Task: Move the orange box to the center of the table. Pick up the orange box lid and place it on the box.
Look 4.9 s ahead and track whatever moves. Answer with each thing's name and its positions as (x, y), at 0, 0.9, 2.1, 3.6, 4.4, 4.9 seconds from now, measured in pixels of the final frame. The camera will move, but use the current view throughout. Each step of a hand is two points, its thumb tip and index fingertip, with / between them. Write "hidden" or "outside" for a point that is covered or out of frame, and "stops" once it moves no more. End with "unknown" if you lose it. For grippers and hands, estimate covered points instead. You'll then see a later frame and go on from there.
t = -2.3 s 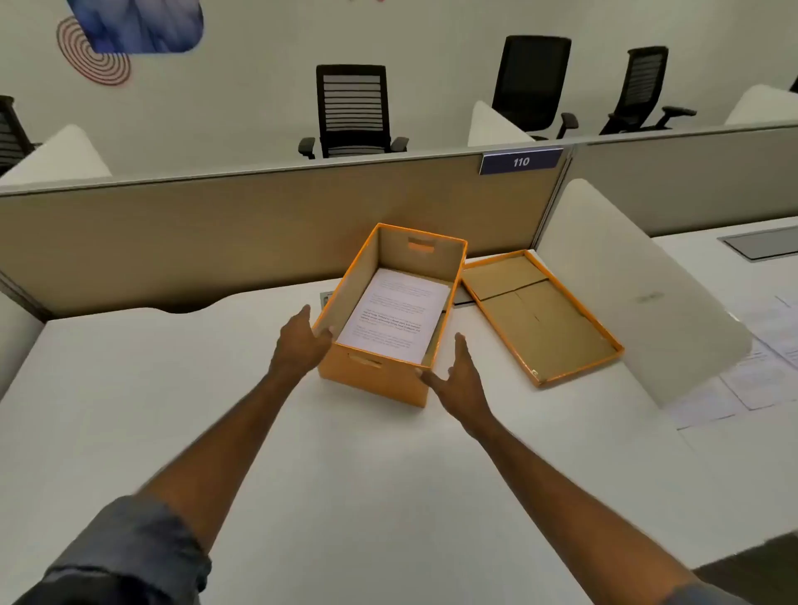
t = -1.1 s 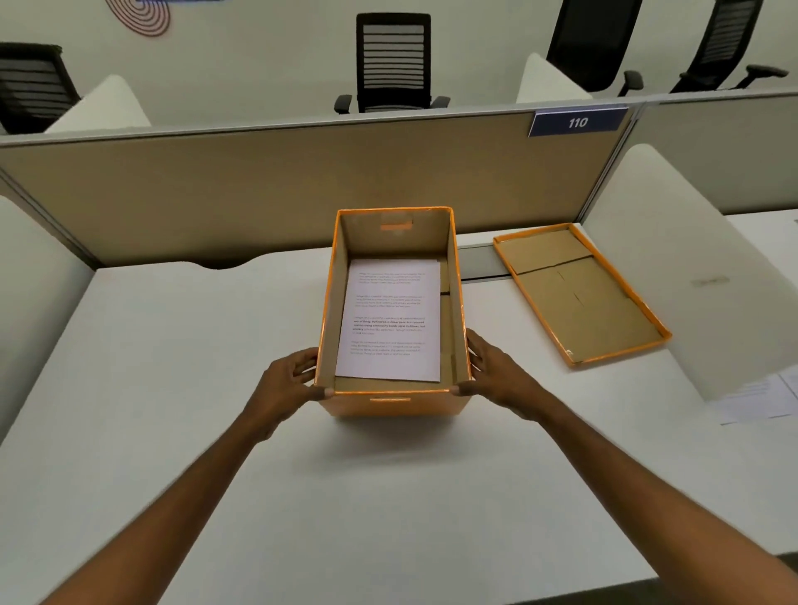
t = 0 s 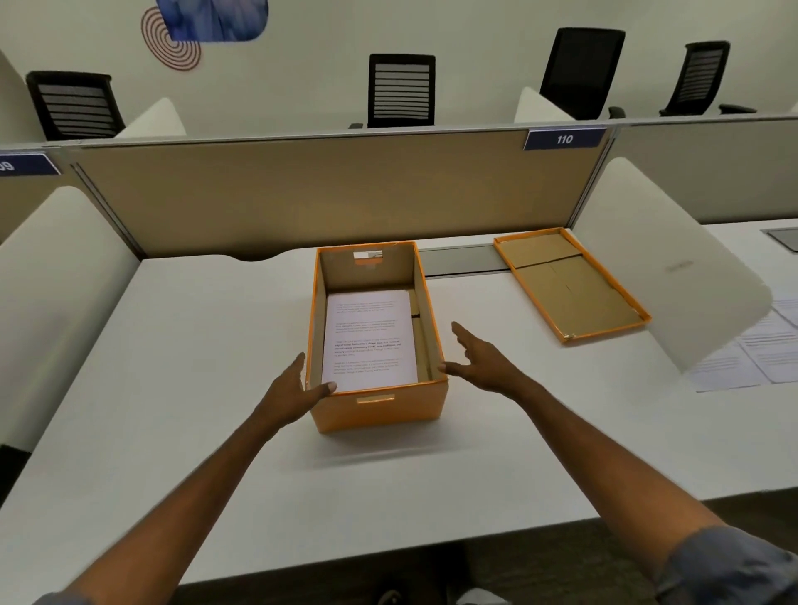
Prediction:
orange cardboard box: (375, 339) (379, 387) stops
orange box lid: (570, 283) (570, 283) (566, 300) (532, 289) (546, 222) (466, 230)
left hand: (339, 383)/(311, 350) (603, 339)/(587, 305) (576, 344)/(544, 328) (531, 349)/(548, 312) (529, 261)/(515, 228) (482, 303)/(400, 276)
right hand: (442, 367)/(458, 323) (627, 326)/(629, 304) (628, 342)/(638, 318) (603, 340)/(602, 330) (536, 293)/(509, 300) (504, 313)/(512, 300)

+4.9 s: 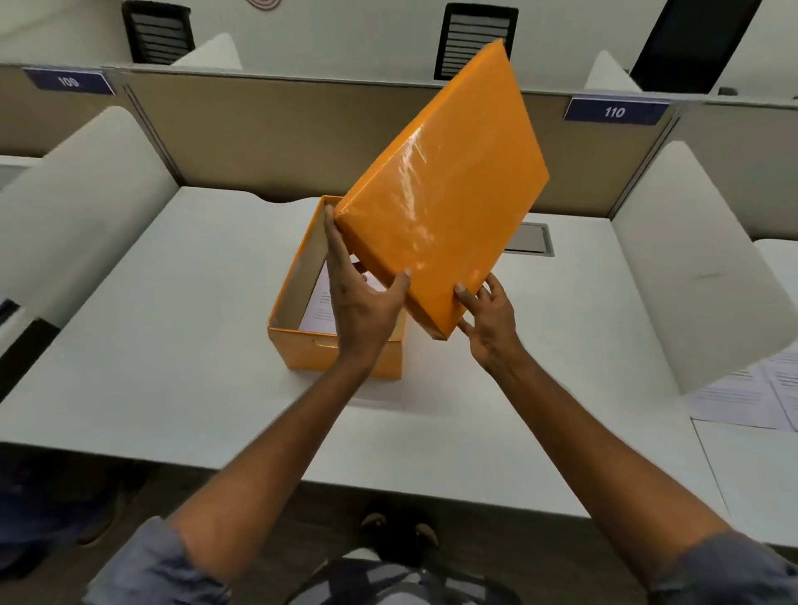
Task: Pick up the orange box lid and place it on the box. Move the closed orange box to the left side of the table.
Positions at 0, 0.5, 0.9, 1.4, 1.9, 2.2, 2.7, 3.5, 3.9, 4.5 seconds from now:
orange cardboard box: (327, 306) (327, 306) (327, 306) (327, 306) (327, 306) (327, 306) (327, 306) (327, 306) (327, 306) (349, 334)
orange box lid: (449, 193) (373, 227) (333, 255) (333, 258) (339, 261) (346, 263) (344, 283) (352, 299) (343, 280) (332, 274)
left hand: (413, 262)/(333, 220) (288, 298)/(272, 295) (264, 310)/(255, 312) (261, 309)/(253, 300) (274, 302)/(267, 289) (292, 258)/(289, 261) (296, 240)/(292, 251) (321, 198)/(310, 207) (300, 249)/(289, 251) (276, 323)/(277, 315)
right hand: (459, 283)/(481, 274) (406, 293)/(431, 270) (366, 298)/(388, 281) (362, 298)/(391, 284) (374, 288)/(403, 280) (389, 259)/(406, 259) (396, 239)/(413, 244) (400, 208)/(413, 219) (392, 263)/(413, 258) (367, 340)/(381, 336)

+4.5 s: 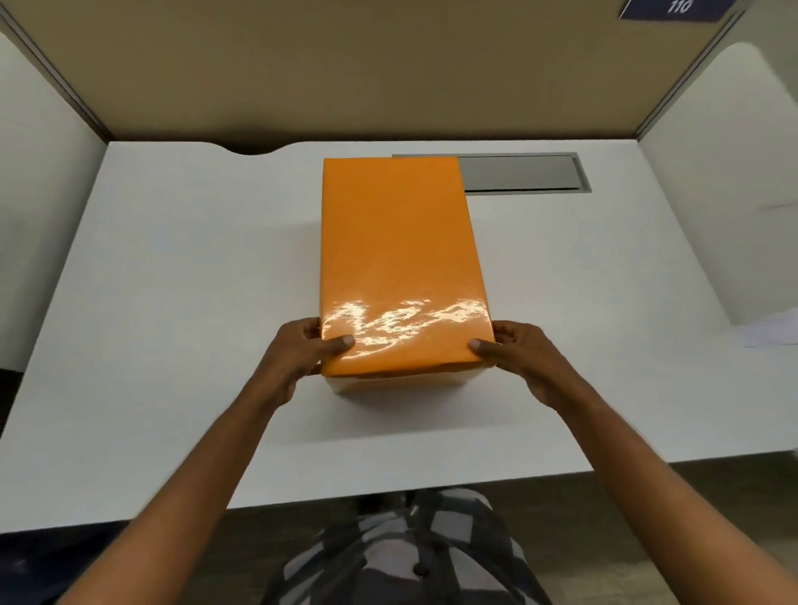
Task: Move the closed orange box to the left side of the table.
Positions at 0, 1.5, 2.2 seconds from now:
orange cardboard box: (403, 318) (159, 225) (156, 225)
orange box lid: (401, 262) (77, 135) (47, 133)
left hand: (351, 338)/(335, 321) (8, 221)/(13, 207) (17, 203)/(11, 185)
right hand: (471, 343)/(473, 330) (144, 222)/(175, 210) (98, 198)/(124, 163)

